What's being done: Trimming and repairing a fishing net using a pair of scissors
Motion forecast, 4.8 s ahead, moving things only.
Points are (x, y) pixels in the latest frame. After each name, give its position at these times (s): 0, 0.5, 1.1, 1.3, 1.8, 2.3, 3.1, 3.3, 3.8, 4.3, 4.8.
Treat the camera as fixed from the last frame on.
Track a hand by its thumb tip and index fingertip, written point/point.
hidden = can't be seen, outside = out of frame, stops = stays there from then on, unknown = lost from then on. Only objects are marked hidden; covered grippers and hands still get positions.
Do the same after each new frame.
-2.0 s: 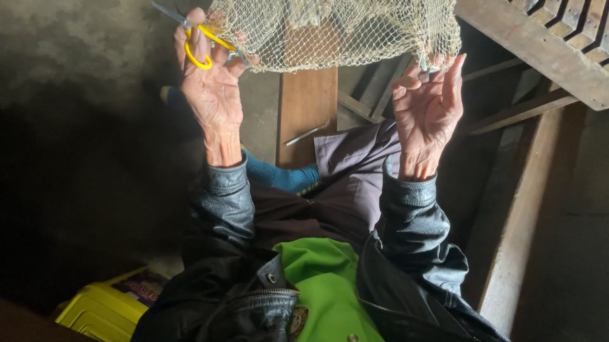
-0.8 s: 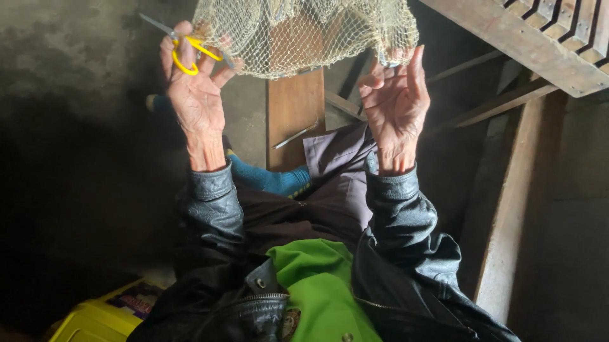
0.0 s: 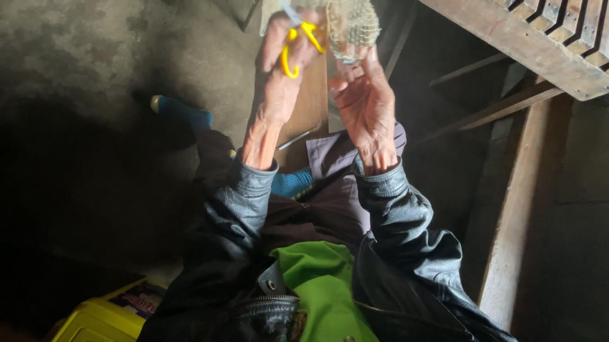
yellow-handled scissors: (297, 31) (250, 36) (168, 75) (162, 80) (154, 86) (227, 53) (178, 47) (164, 47) (169, 42) (189, 42) (288, 46)
beige fishing net: (333, 24) (297, 25) (241, 56) (251, 63) (272, 56) (377, 32) (350, 31) (339, 29) (323, 30) (325, 29) (323, 20)
left hand: (301, 49)/(309, 23) (257, 45)/(260, 23) (168, 94)/(185, 126) (183, 124)/(178, 118) (183, 116)/(174, 66) (235, 62)/(237, 37) (188, 64)/(188, 32) (168, 58)/(176, 33) (174, 49)/(176, 29) (205, 58)/(197, 29) (298, 61)/(301, 37)
right hand: (369, 55)/(357, 38) (333, 64)/(325, 54) (273, 51)/(230, 58) (267, 67)/(248, 57) (350, 56)/(340, 44) (467, 105)/(479, 67) (479, 81)/(467, 59) (457, 86)/(466, 58) (447, 59)/(423, 44) (429, 63)/(409, 47) (345, 66)/(345, 63)

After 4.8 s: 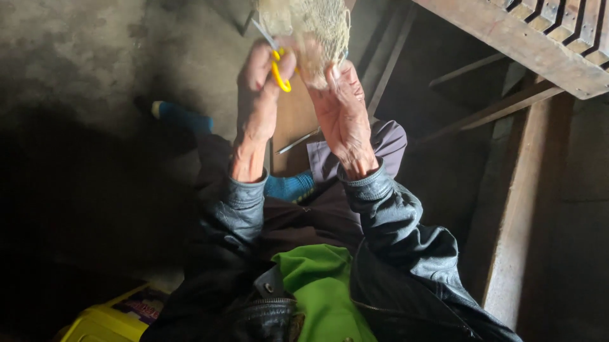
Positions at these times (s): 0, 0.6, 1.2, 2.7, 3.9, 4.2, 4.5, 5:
yellow-handled scissors: (276, 57) (197, 72) (178, 111) (223, 67) (253, 84) (274, 62) (251, 51) (170, 84)
beige fishing net: (309, 30) (244, 52) (234, 85) (342, 32) (325, 32) (309, 33) (300, 30) (238, 58)
left hand: (286, 71)/(288, 47) (212, 95)/(212, 116) (186, 150)/(194, 138) (238, 77)/(233, 56) (268, 89)/(278, 75) (289, 69)/(285, 67) (262, 69)/(268, 28) (171, 102)/(187, 90)
right hand: (333, 75)/(333, 72) (294, 43)/(250, 46) (264, 64)/(252, 44) (460, 39)/(435, 19) (376, 62)/(366, 36) (340, 56)/(338, 43) (330, 59)/(328, 43) (299, 39)/(249, 43)

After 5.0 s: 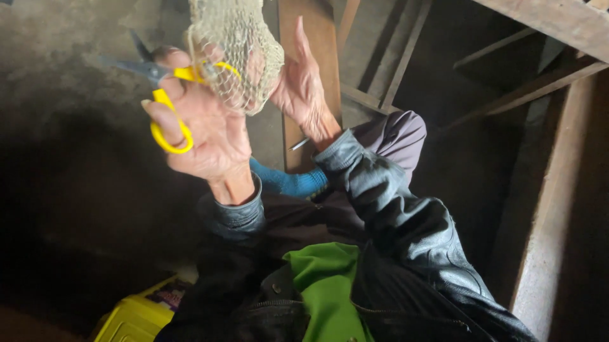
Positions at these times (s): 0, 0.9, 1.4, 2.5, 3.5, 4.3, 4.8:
yellow-handled scissors: (164, 81) (144, 99) (191, 68) (308, 69) (193, 56) (259, 56) (253, 61)
beige fishing net: (234, 49) (218, 65) (284, 24) (324, 6) (295, 19) (325, 7) (307, 11)
left hand: (167, 100)/(180, 86) (125, 117)/(158, 89) (206, 94)/(205, 52) (322, 83)/(317, 65) (171, 69)/(200, 102) (261, 62)/(265, 50) (274, 103)/(268, 84)
right hand: (300, 24)/(247, 32) (275, 43)/(268, 40) (362, 10)/outside (412, 24)/outside (401, 18)/outside (416, 23)/outside (390, 22)/outside

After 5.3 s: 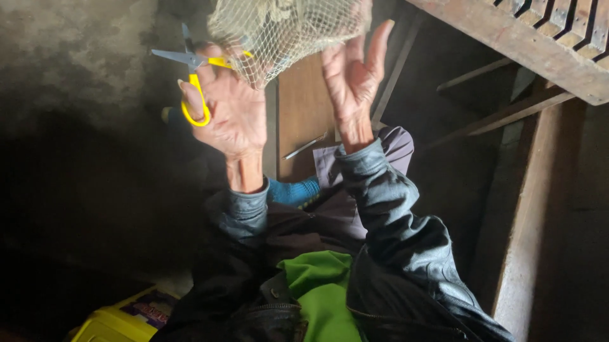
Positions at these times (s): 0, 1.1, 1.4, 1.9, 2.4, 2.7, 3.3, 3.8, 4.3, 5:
yellow-handled scissors: (198, 68) (264, 63) (235, 65) (190, 67) (205, 58) (214, 57) (277, 74) (228, 83) (197, 80) (258, 82)
beige fishing net: (285, 33) (312, 26) (300, 25) (293, 34) (306, 44) (312, 43) (310, 43) (260, 50) (279, 48) (340, 66)
left hand: (185, 83)/(215, 56) (273, 92)/(283, 48) (250, 95)/(244, 71) (168, 76)/(202, 57) (187, 69)/(205, 93) (218, 73)/(227, 45) (278, 105)/(290, 80) (247, 117)/(240, 79) (209, 103)/(207, 70) (267, 102)/(272, 72)
right hand: (390, 30)/(366, 4) (376, 42)/(354, 11) (386, 29)/outside (411, 33)/(399, 13) (371, 77)/(365, 48) (373, 77)/(364, 54) (341, 76)/(338, 62) (310, 40)/(264, 36) (368, 51)/(355, 34) (405, 87)/(407, 62)

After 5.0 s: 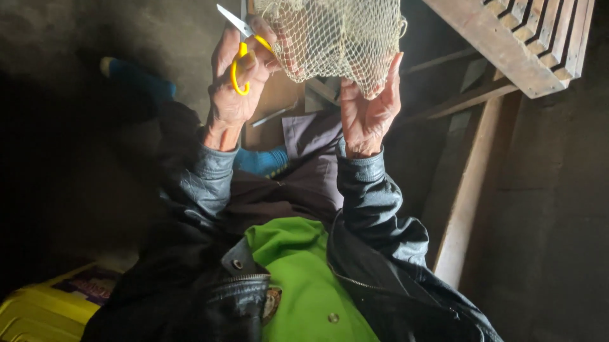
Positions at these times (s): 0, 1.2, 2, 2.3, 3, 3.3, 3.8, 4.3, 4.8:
yellow-handled scissors: (247, 40) (223, 79) (249, 76) (255, 77) (312, 86) (303, 83) (276, 78) (237, 42) (230, 53)
beige fishing net: (333, 40) (319, 55) (340, 56) (343, 54) (340, 46) (332, 37) (301, 29) (316, 21) (368, 34)
left hand: (255, 66)/(264, 31) (235, 121)/(228, 54) (261, 111)/(267, 71) (267, 104)/(268, 68) (324, 112)/(333, 83) (323, 116)/(320, 68) (302, 114)/(295, 65) (256, 83)/(258, 31) (239, 84)/(236, 37)
right hand: (389, 73)/(393, 48) (398, 85)/(384, 66) (396, 89)/(389, 68) (399, 85)/(386, 66) (379, 74)/(369, 57) (382, 49)/(359, 21) (349, 18)/(324, 0) (363, 28)/(362, 7) (449, 67)/(461, 38)

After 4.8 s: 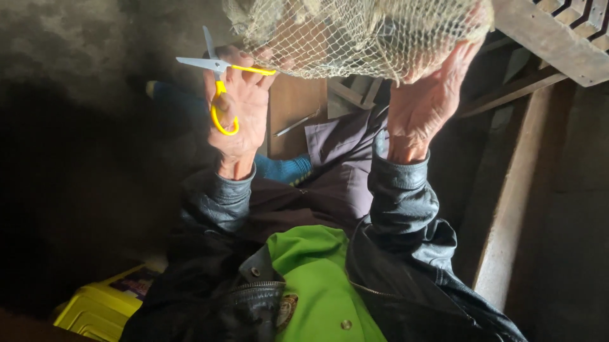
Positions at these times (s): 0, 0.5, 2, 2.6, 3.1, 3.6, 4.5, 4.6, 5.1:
yellow-handled scissors: (224, 74) (237, 72) (234, 72) (195, 50) (196, 47) (196, 47) (263, 52) (267, 45) (256, 35)
beige fishing net: (362, 36) (347, 40) (272, 22) (288, 18) (291, 13) (294, 8) (313, 1) (309, 5) (301, 4)
left hand: (236, 102)/(227, 58) (249, 106)/(248, 61) (253, 113)/(243, 57) (176, 61)/(216, 40) (184, 59)/(210, 33) (183, 59)/(212, 36) (270, 71)/(291, 49) (269, 63)/(291, 39) (269, 73)/(262, 36)
right hand: (457, 59)/(472, 25) (423, 58)/(430, 28) (340, 12)/outside (371, 6)/outside (377, 13)/outside (380, 15)/outside (375, 19)/(346, 6) (372, 20)/(345, 8) (348, 34)/(344, 22)

